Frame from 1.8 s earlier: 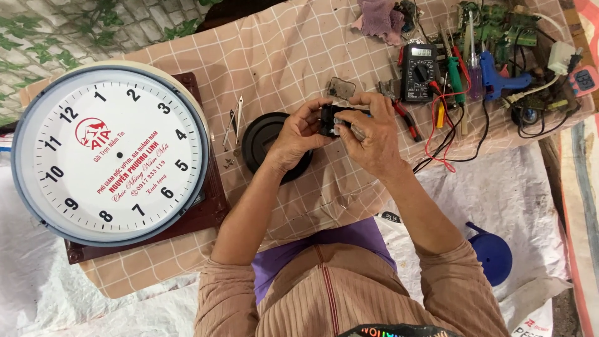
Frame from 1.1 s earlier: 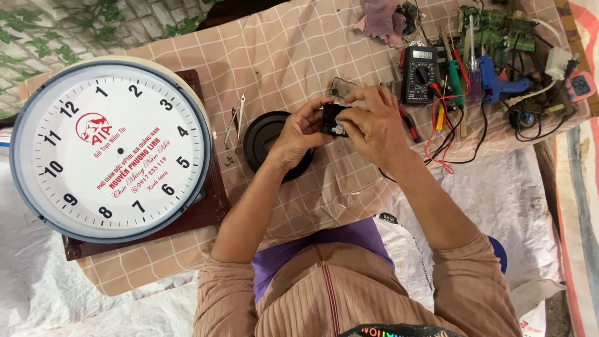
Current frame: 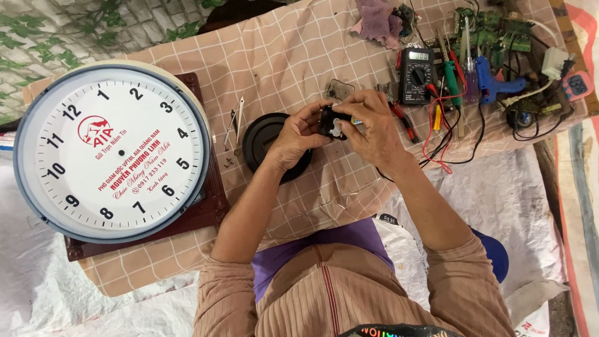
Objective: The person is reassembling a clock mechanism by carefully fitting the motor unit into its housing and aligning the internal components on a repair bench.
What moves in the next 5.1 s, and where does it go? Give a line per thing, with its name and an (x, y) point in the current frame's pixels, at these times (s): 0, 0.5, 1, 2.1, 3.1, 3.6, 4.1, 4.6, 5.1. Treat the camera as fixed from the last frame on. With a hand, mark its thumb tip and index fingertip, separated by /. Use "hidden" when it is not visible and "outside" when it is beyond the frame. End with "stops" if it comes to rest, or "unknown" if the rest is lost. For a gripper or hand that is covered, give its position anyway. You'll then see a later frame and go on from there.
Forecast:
black square clock movement with white gears: (335, 123) (333, 122) (333, 121) (333, 118) (337, 125) (334, 147) (320, 155) (295, 146) (290, 144)
round black plastic lid: (276, 147) (276, 147) (276, 147) (276, 147) (276, 147) (281, 148) (286, 143) stops
left hand: (332, 141)/(329, 101) (331, 142)/(328, 102) (331, 139)/(327, 101) (329, 134)/(327, 98) (329, 135)/(330, 103) (307, 175)/(286, 142) (304, 176)/(281, 143) (291, 160)/(272, 127) (285, 157)/(269, 127)
right hand: (339, 118)/(334, 109) (333, 115)/(332, 109) (338, 130)/(342, 119) (335, 132)/(334, 130) (338, 140)/(349, 108) (335, 162)/(346, 134) (323, 167)/(331, 141) (300, 156)/(300, 130) (304, 153)/(297, 125)

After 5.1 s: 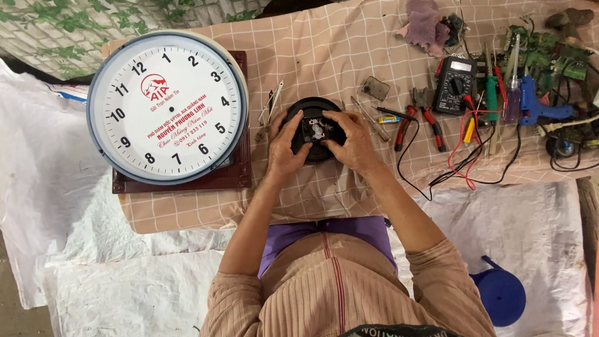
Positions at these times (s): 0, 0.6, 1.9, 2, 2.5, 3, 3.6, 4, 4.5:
clear plastic movement cover: (375, 89) (375, 89) (337, 115) (338, 116) (335, 121) (327, 127) (311, 129) stops
left hand: (309, 141)/(300, 109) (308, 142)/(297, 109) (307, 143)/(294, 112) (308, 143)/(294, 112) (304, 143)/(295, 111) (302, 145)/(295, 113) stops
right hand: (327, 140)/(326, 112) (371, 121)/(371, 104) (340, 126)/(340, 103) (341, 127)/(341, 104) (338, 131)/(338, 108) (332, 134)/(328, 113) (321, 138)/(313, 118) (319, 138)/(311, 119) (321, 134)/(317, 113)

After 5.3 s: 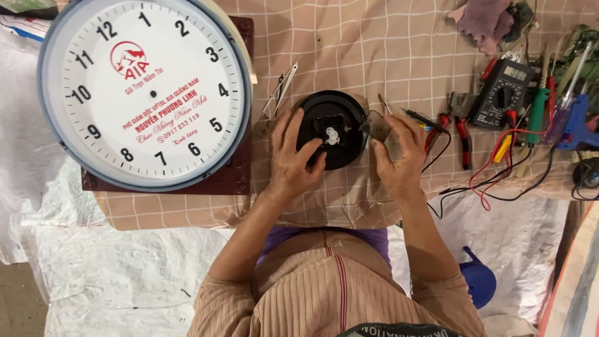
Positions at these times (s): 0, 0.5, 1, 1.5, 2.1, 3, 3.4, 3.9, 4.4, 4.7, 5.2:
black square clock movement with white gears: (329, 131) (329, 133) (323, 137) (314, 139) hidden hidden hidden hidden hidden hidden hidden
left hand: (323, 148)/(319, 141) (323, 147)/(318, 142) (322, 147)/(308, 145) (319, 148)/(304, 142) (318, 150)/(305, 143) (317, 148)/(307, 136) (316, 147)/(306, 138) stops
right hand: (375, 137)/(387, 115) (371, 135)/(379, 117) (329, 147)/(330, 148) (317, 140)/(324, 146) stops

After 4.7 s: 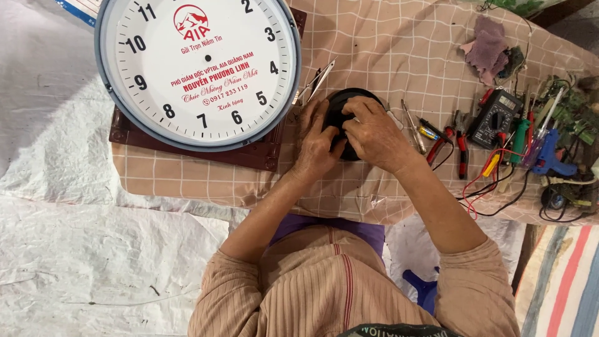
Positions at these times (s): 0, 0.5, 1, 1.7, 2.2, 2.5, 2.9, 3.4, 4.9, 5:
black square clock movement with white gears: hidden hidden (343, 127) (351, 126) (359, 130) (367, 129) stops
black multimeter probe: (434, 129) (434, 129) (434, 129) (434, 129) (434, 129) (434, 129) (438, 133) (441, 132) (408, 165) (403, 167)
left hand: (343, 136)/(336, 130) (343, 136)/(337, 128) (345, 138)/(335, 134) (345, 141)/(340, 107) (337, 149)/(333, 125) (352, 147)/(348, 113) (353, 144)/(356, 106) (353, 142)/(354, 106) (361, 145)/(354, 119) (364, 147)/(357, 121)
right hand: (346, 128)/(349, 128) (345, 127)/(348, 131) (360, 124)/(360, 121) (426, 136)/(426, 134) (346, 80)/(343, 82) (381, 98)/(378, 93) (459, 149)/(464, 142) (454, 142)/(456, 139) (417, 170)/(423, 168) (412, 172)/(419, 170)

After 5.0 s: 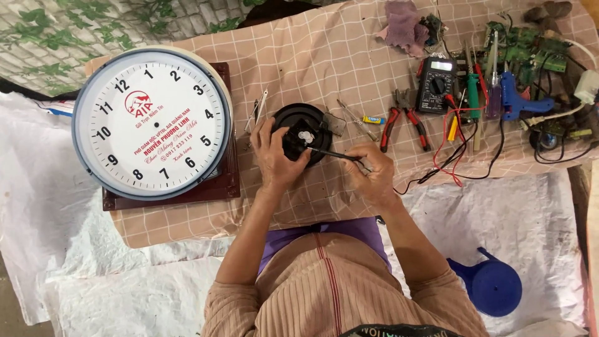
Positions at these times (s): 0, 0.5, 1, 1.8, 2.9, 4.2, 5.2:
black multimeter probe: (338, 155) (334, 163) (336, 161) (332, 163) (329, 161) (330, 154) (325, 153)
right hand: (341, 157)/(346, 154) (334, 164)/(339, 163) (336, 162)/(341, 159) (332, 166)/(335, 166) (339, 161)/(341, 160) (338, 155)/(340, 152) (334, 153)/(339, 154)

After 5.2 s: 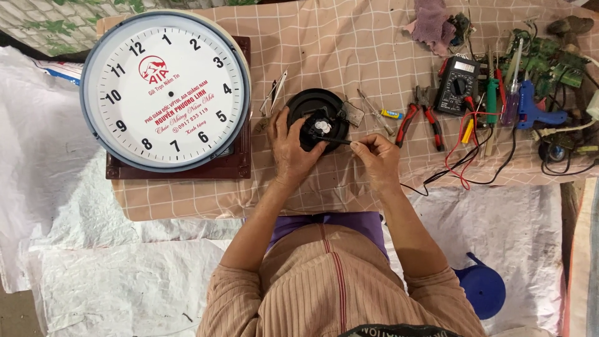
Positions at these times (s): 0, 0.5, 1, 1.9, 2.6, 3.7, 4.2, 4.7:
black multimeter probe: (342, 141) (340, 142) (339, 142) (336, 142) (336, 143) (339, 149) (339, 151) (362, 149)
left hand: (323, 141)/(302, 121) (323, 143)/(305, 116) (323, 145)/(305, 127) (318, 145)/(312, 134) (318, 146)/(311, 134) (314, 141)/(313, 135) (309, 139)/(310, 138) (304, 138)/(303, 138)
right hand: (352, 142)/(356, 144) (348, 143)/(353, 143) (345, 142)/(351, 142) (345, 142)/(349, 142) (342, 145)/(346, 144) (343, 151)/(347, 151) (346, 154)/(351, 153) (363, 152)/(371, 153)

